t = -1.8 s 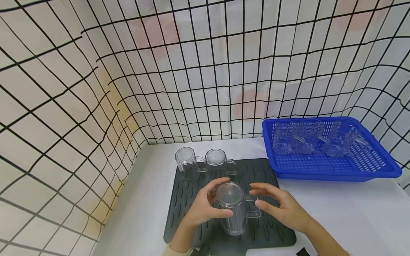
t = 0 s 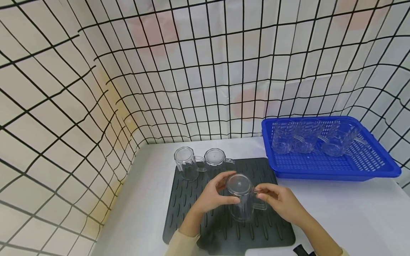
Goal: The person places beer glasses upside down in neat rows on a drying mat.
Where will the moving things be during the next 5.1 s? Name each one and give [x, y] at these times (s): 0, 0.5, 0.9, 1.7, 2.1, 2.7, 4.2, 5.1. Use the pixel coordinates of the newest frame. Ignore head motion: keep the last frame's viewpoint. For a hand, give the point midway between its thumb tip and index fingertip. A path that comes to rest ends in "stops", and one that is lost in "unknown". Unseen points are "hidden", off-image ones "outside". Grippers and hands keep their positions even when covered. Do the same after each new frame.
clear beer glass with handle: [241, 197] [243, 192] [246, 187] [249, 174] [249, 169] [248, 161] stops
left hand: [240, 183] [241, 180] [244, 176] [248, 166] [249, 161] [248, 153] [243, 153] [212, 190]
right hand: [258, 191] [260, 187] [262, 183] [266, 171] [266, 168] [264, 161] [266, 161] [273, 160]

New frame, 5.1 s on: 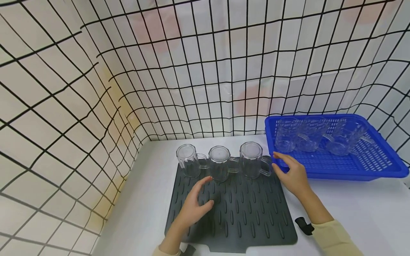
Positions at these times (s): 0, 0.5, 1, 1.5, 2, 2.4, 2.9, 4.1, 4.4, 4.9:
left hand: [214, 188] [197, 196] [192, 207] [190, 215] [191, 219] [192, 220] unknown
right hand: [276, 159] [284, 156] [293, 148] [299, 142] [304, 138] stops

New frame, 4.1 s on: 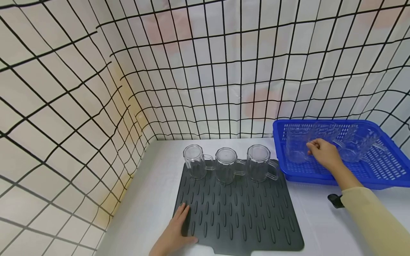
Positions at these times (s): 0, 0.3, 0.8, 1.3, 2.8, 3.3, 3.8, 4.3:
clear beer glass with handle: [299, 145] [300, 146] [299, 143] [300, 142] [294, 149] [286, 154] [277, 160] [261, 168]
right hand: [310, 144] [312, 145] [313, 144] [317, 145] [313, 151] [305, 156] [297, 162] [282, 170]

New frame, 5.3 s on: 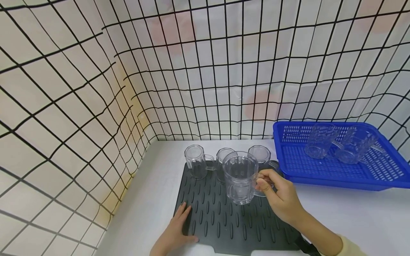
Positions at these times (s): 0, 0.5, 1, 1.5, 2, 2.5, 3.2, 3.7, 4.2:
clear beer glass with handle: [241, 177] [237, 182] [235, 185] [237, 186] [233, 191] [229, 211] [231, 216] [232, 211] [232, 215]
left hand: [198, 220] [198, 220] [199, 213] [225, 202] [235, 200] [234, 198] [232, 194] [228, 189] [230, 191]
right hand: [260, 179] [257, 183] [254, 186] [255, 188] [253, 197] [250, 211] [255, 200] [262, 185] [260, 184]

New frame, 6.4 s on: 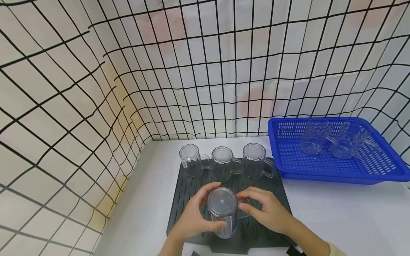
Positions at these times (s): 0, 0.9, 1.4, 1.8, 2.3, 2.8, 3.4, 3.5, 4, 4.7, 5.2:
clear beer glass with handle: [224, 212] [213, 210] [202, 200] [194, 193] [187, 188] [187, 186] stops
left hand: [225, 201] [210, 198] [198, 191] [191, 185] [184, 182] [184, 180] [183, 177] [183, 177] [181, 176] [178, 185] [182, 196]
right hand: [241, 201] [228, 201] [214, 191] [206, 185] [198, 183] [198, 182] [198, 177] [198, 177] [202, 176] [218, 178] [242, 178]

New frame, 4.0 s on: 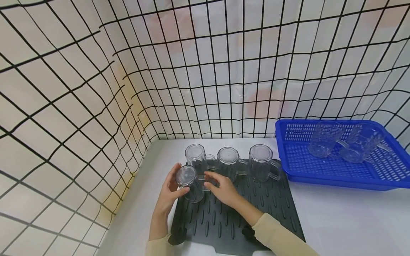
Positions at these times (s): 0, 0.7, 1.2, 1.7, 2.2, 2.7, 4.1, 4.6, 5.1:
left hand: [187, 176] [183, 185] [187, 196] [193, 208] [197, 213] [199, 216] unknown
right hand: [207, 177] [223, 179] [248, 179] [270, 175] [307, 158] [318, 150] [344, 140] stops

